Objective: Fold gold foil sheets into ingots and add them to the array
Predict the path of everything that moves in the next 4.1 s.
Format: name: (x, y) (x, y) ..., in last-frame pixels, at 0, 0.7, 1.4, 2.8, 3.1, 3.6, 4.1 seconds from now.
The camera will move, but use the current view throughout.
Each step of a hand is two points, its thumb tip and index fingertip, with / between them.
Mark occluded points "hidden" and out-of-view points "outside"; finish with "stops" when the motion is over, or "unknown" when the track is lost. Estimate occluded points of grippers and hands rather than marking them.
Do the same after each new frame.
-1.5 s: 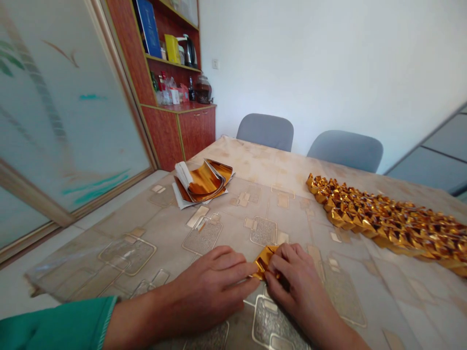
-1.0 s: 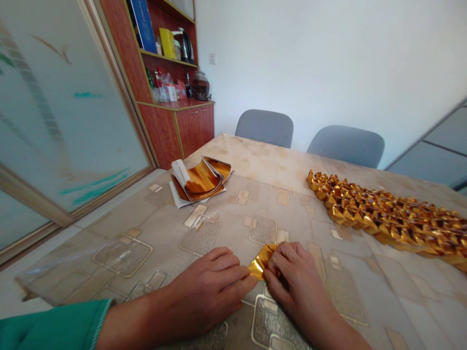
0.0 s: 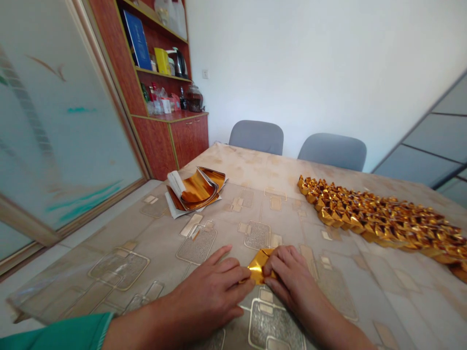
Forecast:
gold foil ingot: (260, 265) (260, 269) (263, 267) (271, 279) (271, 281) (274, 283) (273, 273)
left hand: (245, 309)/(260, 285) (232, 310)/(250, 294) (257, 271)/(261, 258) (262, 314)/(270, 289) (258, 318)/(268, 285) (266, 312)/(274, 288) (261, 297)/(273, 292)
right hand: (265, 276)/(265, 280) (270, 277)/(268, 284) (273, 254)/(265, 251) (274, 297)/(268, 284) (274, 298)/(267, 269) (286, 300)/(280, 300) (279, 269)/(277, 277)

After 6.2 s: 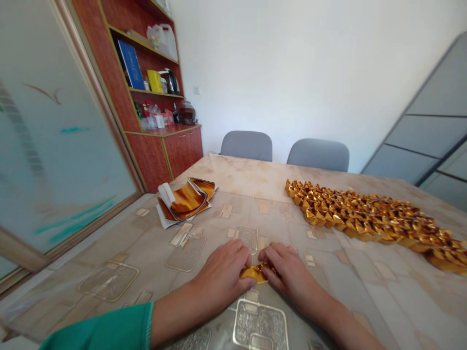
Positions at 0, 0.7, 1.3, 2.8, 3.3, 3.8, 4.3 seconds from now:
gold foil ingot: (255, 273) (257, 262) (265, 261) (253, 264) (253, 264) (250, 264) (254, 250)
left hand: (252, 277)/(248, 271) (254, 267)/(254, 268) (261, 256)/(253, 264) (263, 249)/(260, 246) (261, 246)/(256, 243) (261, 247)/(253, 244) (253, 241)/(250, 238)
right hand: (267, 268)/(263, 268) (267, 259)/(268, 265) (280, 242)/(274, 237) (257, 262)/(258, 267) (259, 258)/(261, 273) (256, 264)/(259, 272) (272, 249)/(262, 240)

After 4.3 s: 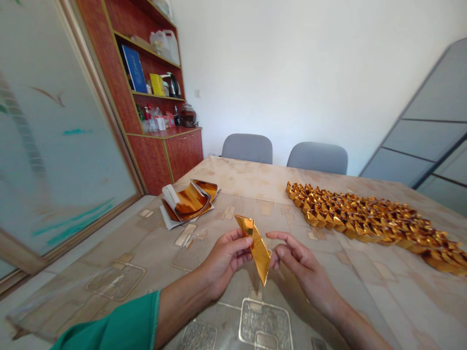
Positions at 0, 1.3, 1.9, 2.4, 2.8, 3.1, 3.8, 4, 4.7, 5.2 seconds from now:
left hand: (257, 241)/(254, 238) (266, 250)/(265, 243) (267, 249)/(268, 246) (269, 252)/(269, 253) (271, 255)/(271, 249) (266, 249)/(263, 244) (265, 251)/(264, 244) (266, 252)/(264, 244) (264, 251)/(252, 240) (264, 251)/(255, 239)
right hand: (275, 249)/(265, 240) (269, 263)/(267, 266) (272, 249)/(277, 259) (266, 254)/(270, 262) (266, 252)/(270, 263) (265, 253)/(271, 253) (267, 251)/(273, 263) (266, 253)/(271, 261) (267, 252)/(269, 250) (263, 263)/(265, 268)

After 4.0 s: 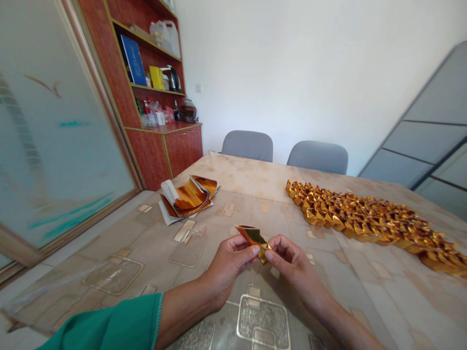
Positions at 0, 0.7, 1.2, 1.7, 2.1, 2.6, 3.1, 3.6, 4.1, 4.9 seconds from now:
gold foil ingot: (257, 242) (256, 241) (257, 242) (259, 247) (264, 258) (270, 265) (267, 262) (269, 273) (262, 254) (262, 254)
left hand: (265, 250)/(263, 242) (263, 248)/(252, 237) (263, 249)/(254, 236) (263, 252)/(253, 237) (267, 261)/(253, 248) (268, 254)/(262, 256) (269, 257)/(264, 257) (272, 260)/(262, 262) (260, 241)/(252, 242) (263, 247)/(250, 249)
right hand: (266, 250)/(271, 259) (267, 249)/(269, 247) (262, 261)/(264, 265) (276, 246)/(267, 246) (274, 260)/(262, 244) (268, 270)/(263, 264) (263, 258)/(270, 270) (275, 250)/(277, 266) (277, 256)/(265, 237) (266, 276)/(259, 275)

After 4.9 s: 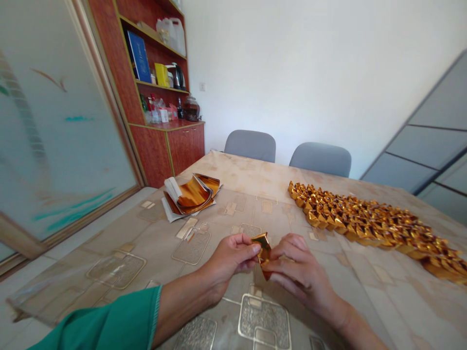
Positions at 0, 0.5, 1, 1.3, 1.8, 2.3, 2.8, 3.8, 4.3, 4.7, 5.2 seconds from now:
gold foil ingot: (264, 254) (267, 247) (268, 247) (267, 246) (265, 244) (265, 247) (268, 251) (268, 251) (270, 249) (268, 245) (268, 244)
left hand: (265, 247)/(252, 249) (268, 248)/(261, 248) (272, 253)/(264, 253) (269, 248)/(259, 248) (265, 245)/(257, 245) (268, 248)/(260, 250) (271, 249)/(262, 252) (269, 250)/(259, 250) (273, 259)/(261, 250) (266, 249)/(257, 247) (265, 244)/(259, 245)
right hand: (269, 276)/(262, 275) (272, 252)/(278, 261) (270, 253)/(277, 261) (271, 251)/(276, 250) (274, 247)/(275, 258) (272, 248)/(274, 261) (271, 252)/(277, 266) (267, 256)/(275, 266) (268, 255)/(266, 258) (272, 250)/(276, 263) (270, 252)/(273, 263)

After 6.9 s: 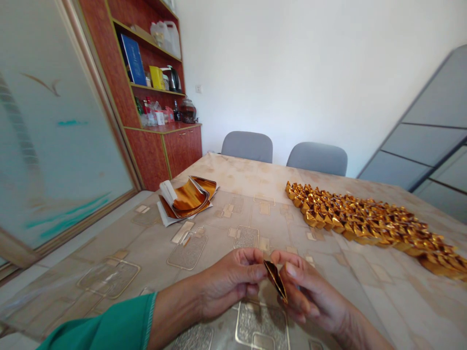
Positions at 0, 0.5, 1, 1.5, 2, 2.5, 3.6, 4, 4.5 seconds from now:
gold foil ingot: (275, 278) (274, 280) (271, 273) (265, 271) (265, 272) (262, 269) (271, 266) (268, 264) (263, 268)
right hand: (285, 264)/(273, 273) (280, 263)/(275, 274) (277, 257)/(274, 269) (274, 258)/(270, 271) (272, 259)/(267, 269) (271, 257)/(268, 270) (279, 265)/(268, 265) (276, 263)/(267, 258) (272, 267)/(266, 266)

